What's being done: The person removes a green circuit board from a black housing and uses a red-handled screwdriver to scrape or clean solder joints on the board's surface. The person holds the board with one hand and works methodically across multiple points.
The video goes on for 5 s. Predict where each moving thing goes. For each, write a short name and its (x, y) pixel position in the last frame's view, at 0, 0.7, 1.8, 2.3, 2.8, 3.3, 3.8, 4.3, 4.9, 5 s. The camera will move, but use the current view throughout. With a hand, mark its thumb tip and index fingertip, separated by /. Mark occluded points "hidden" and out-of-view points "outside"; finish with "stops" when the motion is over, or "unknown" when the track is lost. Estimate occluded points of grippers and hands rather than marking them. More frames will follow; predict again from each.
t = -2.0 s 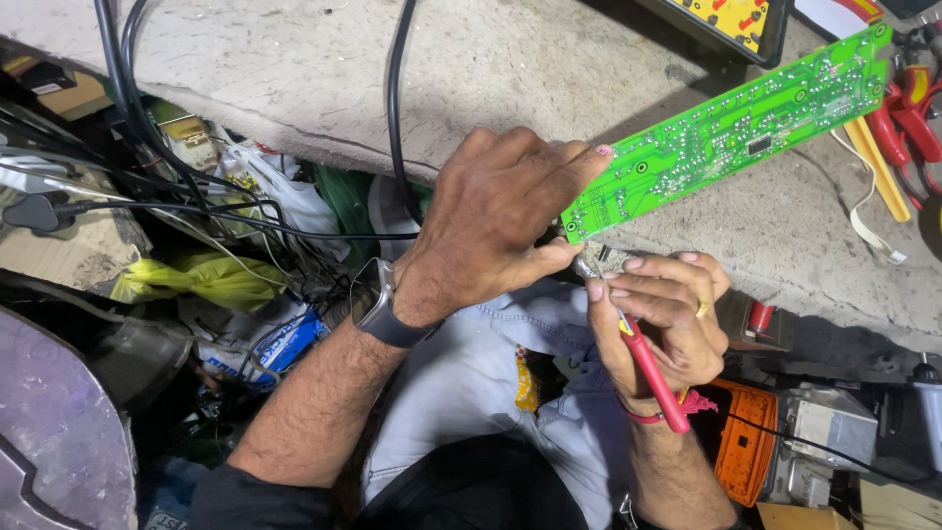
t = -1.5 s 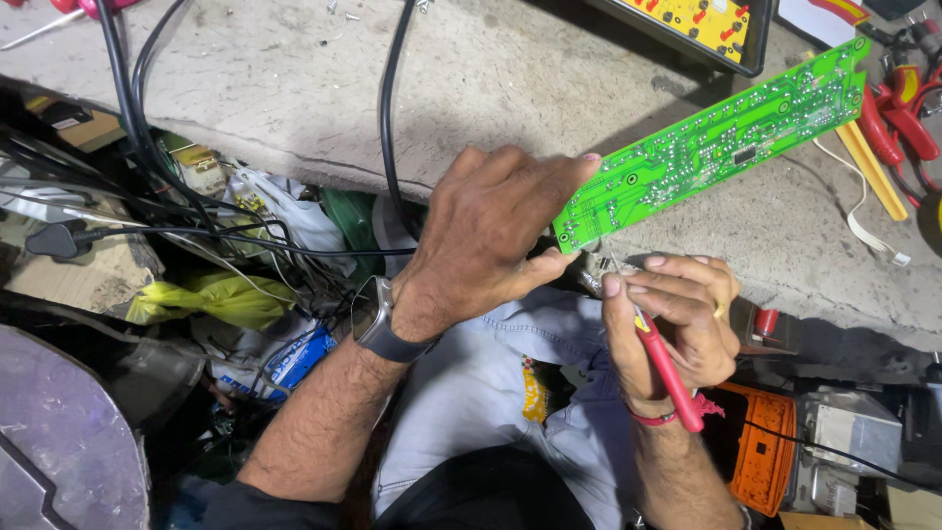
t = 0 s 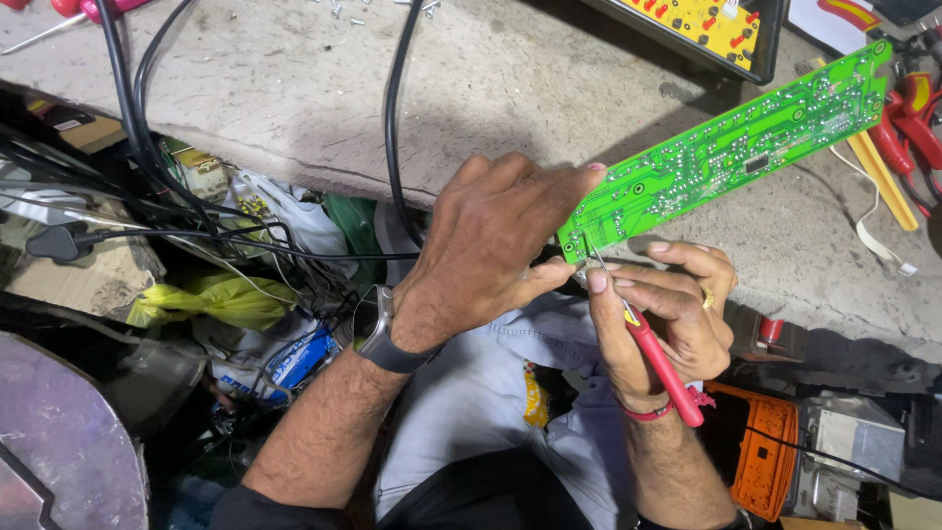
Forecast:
green circuit board: (726, 153) (728, 152) (726, 150) (724, 151) (703, 144) (709, 160) (637, 91) (638, 91) (642, 100) (642, 100)
red-handled screwdriver: (651, 349) (668, 339) (637, 342) (643, 338) (692, 340) (770, 353) (690, 360) (662, 359) (690, 357) (659, 362)
left hand: (575, 280)/(596, 163) (573, 280)/(596, 162) (576, 284)/(595, 165) (577, 285)/(595, 157) (601, 300)/(595, 133) (699, 196)/(663, 148) (656, 165)/(643, 102) (662, 165)/(641, 100) (663, 167)/(632, 108) (662, 167)/(633, 107)
right hand: (589, 272)/(614, 289) (611, 261)/(632, 280) (592, 275)/(613, 290) (595, 266)/(619, 282) (636, 263)/(661, 280) (736, 280)/(770, 301) (650, 288)/(677, 307) (631, 283)/(654, 306) (643, 283)/(662, 303) (633, 288)/(655, 308)

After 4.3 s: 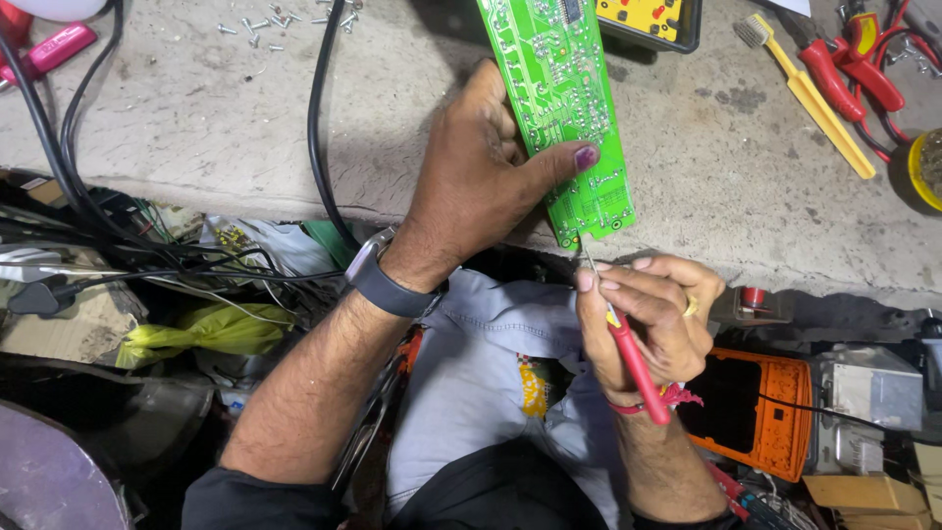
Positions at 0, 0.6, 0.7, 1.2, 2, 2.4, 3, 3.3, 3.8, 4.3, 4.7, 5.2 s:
red-handled screwdriver: (624, 339) (652, 333) (623, 342) (632, 343) (626, 342) (654, 331) (626, 338) (619, 342) (672, 331) stops
right hand: (588, 267)/(610, 288) (600, 265)/(620, 283) (591, 272)/(613, 288) (589, 273)/(611, 291) (589, 277)/(609, 293) (602, 264)/(621, 280) (586, 271)/(610, 287) (582, 279)/(601, 292) (630, 257)/(651, 277) stops

